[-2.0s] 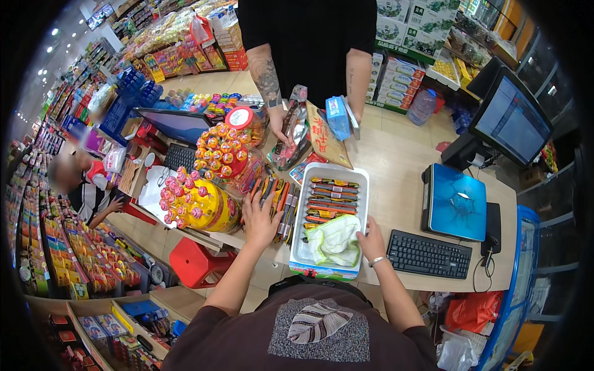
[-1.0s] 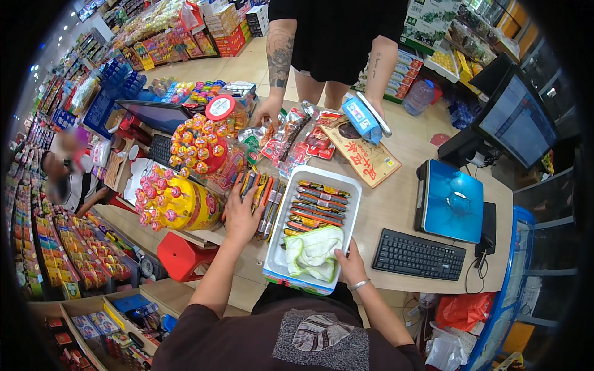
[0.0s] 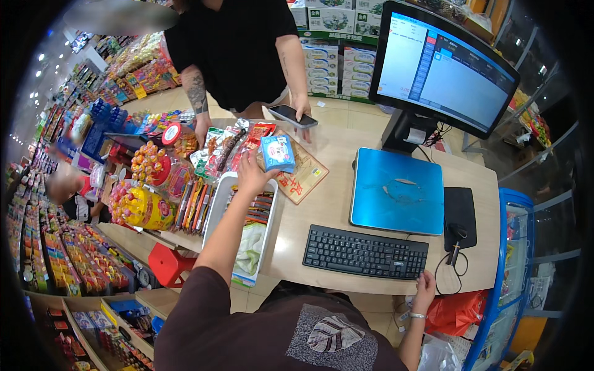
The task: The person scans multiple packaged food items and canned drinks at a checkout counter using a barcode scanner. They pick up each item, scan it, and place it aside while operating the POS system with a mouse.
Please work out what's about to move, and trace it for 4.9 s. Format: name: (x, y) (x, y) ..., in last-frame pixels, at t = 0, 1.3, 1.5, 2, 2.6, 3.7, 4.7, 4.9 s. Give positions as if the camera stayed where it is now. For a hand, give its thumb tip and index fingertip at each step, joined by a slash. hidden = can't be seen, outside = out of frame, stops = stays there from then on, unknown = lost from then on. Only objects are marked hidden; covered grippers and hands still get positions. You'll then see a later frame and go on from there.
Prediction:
blue tissue pack: (278, 153) (446, 263) (476, 263) (478, 256) (481, 236) stops
black barcode scanner: (457, 237) (461, 240) (508, 263) (505, 277) (493, 297) (425, 281) (412, 270) (421, 272)
tan jerky pouch: (303, 174) (303, 174) (303, 174) (303, 174) (303, 174) (292, 168) (313, 121) (299, 146)
left hand: (275, 170)/(254, 148) (410, 252)/(396, 217) (443, 260)/(435, 222) (455, 264)/(456, 235) (478, 235)/(472, 215) (279, 174)/(296, 157) (291, 140)/(296, 130) (279, 145)/(282, 137)
right hand: (421, 278)/(424, 271) (451, 242)/(451, 240) (487, 273)/(487, 264) (488, 283)/(494, 274) (471, 304)/(474, 295) (412, 292)/(417, 287) (396, 282)/(399, 278) (401, 285)/(406, 275)

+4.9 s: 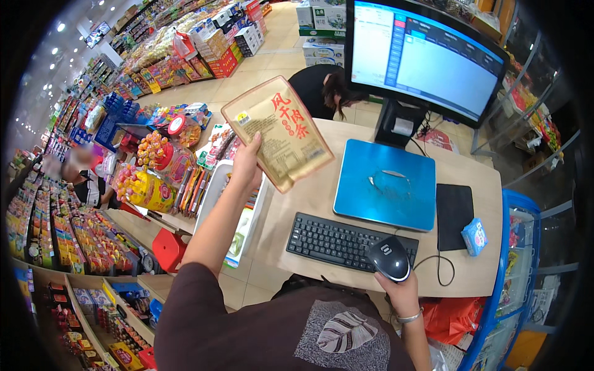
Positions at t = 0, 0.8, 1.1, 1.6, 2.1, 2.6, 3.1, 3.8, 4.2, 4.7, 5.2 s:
black barcode scanner: (390, 260) (455, 262) (464, 282) (463, 290) (425, 253) (385, 251) (379, 256) (380, 234) (426, 252) (455, 282) (412, 254)
tan jerky pouch: (278, 134) (412, 195) (452, 183) (455, 200) stops
small yellow and red snack packet: hidden hidden hidden hidden hidden (283, 150) (297, 155) (333, 197) (387, 208) (462, 214) (464, 216)
left hand: (259, 133)/(264, 127) (391, 192)/(393, 183) (445, 180)/(443, 175) (449, 204)/(438, 190) (257, 159)/(253, 154) (272, 157)/(264, 148) (303, 169)/(304, 157) (331, 178)/(340, 182) (391, 194)/(393, 195) (454, 206)/(450, 201) (315, 170)/(304, 163)
right hand: (377, 275)/(383, 265) (450, 278)/(457, 265) (455, 293)/(459, 288) (453, 298)/(456, 294) (413, 266)/(418, 259) (369, 263)/(375, 259) (361, 267)/(367, 261) (385, 252)/(391, 232) (426, 270)/(435, 255) (446, 291)/(450, 285) (403, 269)/(407, 259)

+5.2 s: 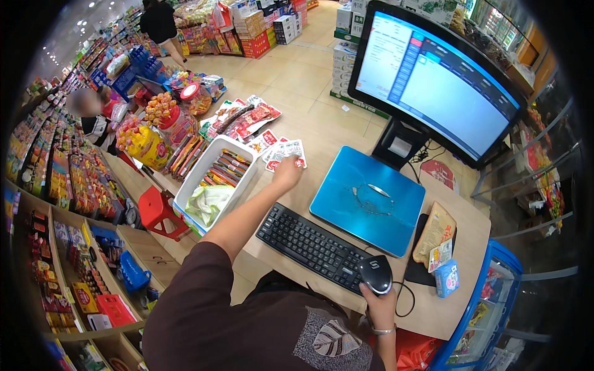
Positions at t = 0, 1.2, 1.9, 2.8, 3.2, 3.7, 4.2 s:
black barcode scanner: (376, 275) (325, 223) (359, 250) (365, 284) (411, 278) stops
small red and white snack packet: (294, 153) (298, 221) (318, 230) (344, 217) (328, 218) (279, 209) (248, 204)
left hand: (307, 167)/(299, 158) (307, 203)/(313, 187) (319, 248)/(323, 240) (339, 239)/(343, 226) (326, 238)/(330, 226) (277, 218)/(282, 215) (246, 211)/(251, 209)
right hand: (361, 287)/(369, 279) (313, 236)/(315, 228) (349, 253)/(346, 248) (355, 298)/(365, 289) (400, 281)/(407, 281) (409, 260)/(429, 256) (294, 169)/(286, 150)

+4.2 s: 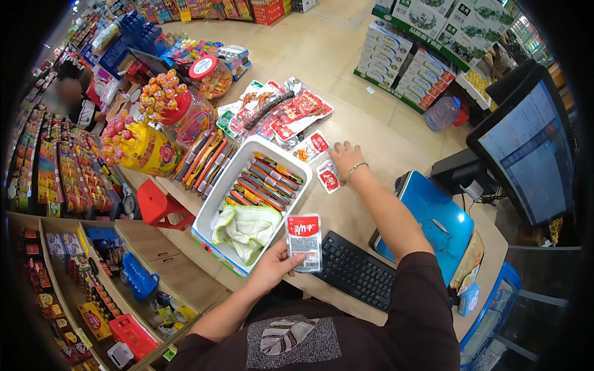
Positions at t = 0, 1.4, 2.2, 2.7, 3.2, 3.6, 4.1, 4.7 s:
small red and white snack packet: (304, 243) (321, 208) (278, 198) (299, 122) (391, 216) (472, 324) (477, 330) (477, 330)
small red and white snack packet: (330, 174) (337, 250) (285, 210) (298, 129) (372, 206) (464, 311) (454, 323) (454, 323)
small red and white snack packet: hidden (330, 213) (295, 127) (297, 119) (376, 199) (467, 311) hidden hidden
small red and white snack packet: (311, 147) (311, 147) (311, 156) (336, 166) (393, 204) (474, 314) hidden hidden
left hand: (304, 255)/(306, 247) (307, 209)/(325, 206) (283, 204)/(286, 192) (290, 133)/(288, 122) (364, 210)/(365, 185) (419, 284)/(421, 268) (392, 291)/(393, 283) (349, 281)/(353, 272)
right hand: (343, 181)/(333, 155) (347, 247)/(342, 241) (323, 154)/(318, 148) (335, 174)/(341, 164) (385, 206)/(387, 194) (464, 309)/(467, 309) (467, 310)/(473, 314) (521, 166)/(538, 157)

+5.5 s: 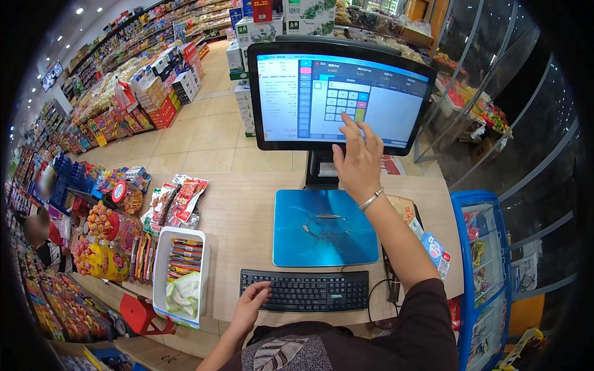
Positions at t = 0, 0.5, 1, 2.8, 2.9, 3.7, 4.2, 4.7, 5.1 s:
black barcode scanner: (393, 281) (393, 281) (393, 281) (365, 291) (370, 292) (403, 299) (343, 295) (324, 291) (308, 279)
red snack pouch: (187, 198) (187, 198) (187, 198) (322, 261) (329, 259) (413, 239) stops
long red and silver snack packet: hidden hidden hidden (209, 212) (209, 212) (209, 212) (202, 197) (203, 196) (237, 252)
left hand: (266, 291)/(269, 284) (267, 292)/(271, 286) (222, 257)/(224, 250) (334, 262)/(321, 256) (339, 260)/(326, 254) (331, 227)/(328, 211) (211, 207)/(200, 198) (205, 200)/(207, 190) (238, 251)/(247, 239)
right hand: (338, 147)/(342, 130) (346, 151)/(352, 132) (388, 217)/(400, 200) (379, 303)/(384, 292) (383, 305)/(388, 294) (391, 309)/(396, 302) (329, 307)/(336, 298) (318, 303)/(322, 288) (321, 293)/(322, 280)

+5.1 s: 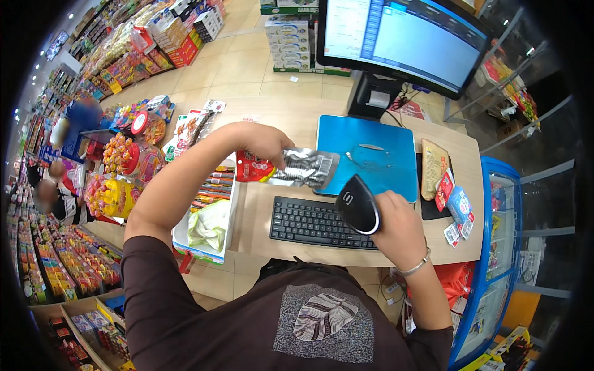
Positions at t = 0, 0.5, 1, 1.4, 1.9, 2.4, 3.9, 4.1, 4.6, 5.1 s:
black barcode scanner: (358, 206) (412, 233) (436, 265) (438, 256) (393, 226) (372, 230) (377, 196) (397, 201) (450, 224) (446, 250)
long red and silver snack packet: (287, 168) (365, 162) (439, 187) stops
small red-topped clear snack packet: (207, 143) (207, 143) (207, 143) (207, 143) (207, 143) (205, 144) (356, 182) (376, 186) (425, 193) (443, 195)
left hand: (282, 170)/(291, 159) (361, 167)/(358, 155) (435, 187)/(438, 185) (428, 194)/(428, 183) (240, 139)/(235, 134) (213, 155)/(210, 151) (352, 169)/(356, 163) (368, 174)/(368, 170) (424, 181)/(418, 179) (440, 183)/(434, 173)
right hand: (372, 221)/(377, 206) (410, 245)/(421, 231) (425, 274)/(432, 266) (427, 264)/(431, 257) (380, 241)/(389, 226) (359, 242)/(368, 231) (377, 215)/(390, 205) (397, 218)/(410, 211) (445, 238)/(456, 230) (437, 258)/(443, 251)

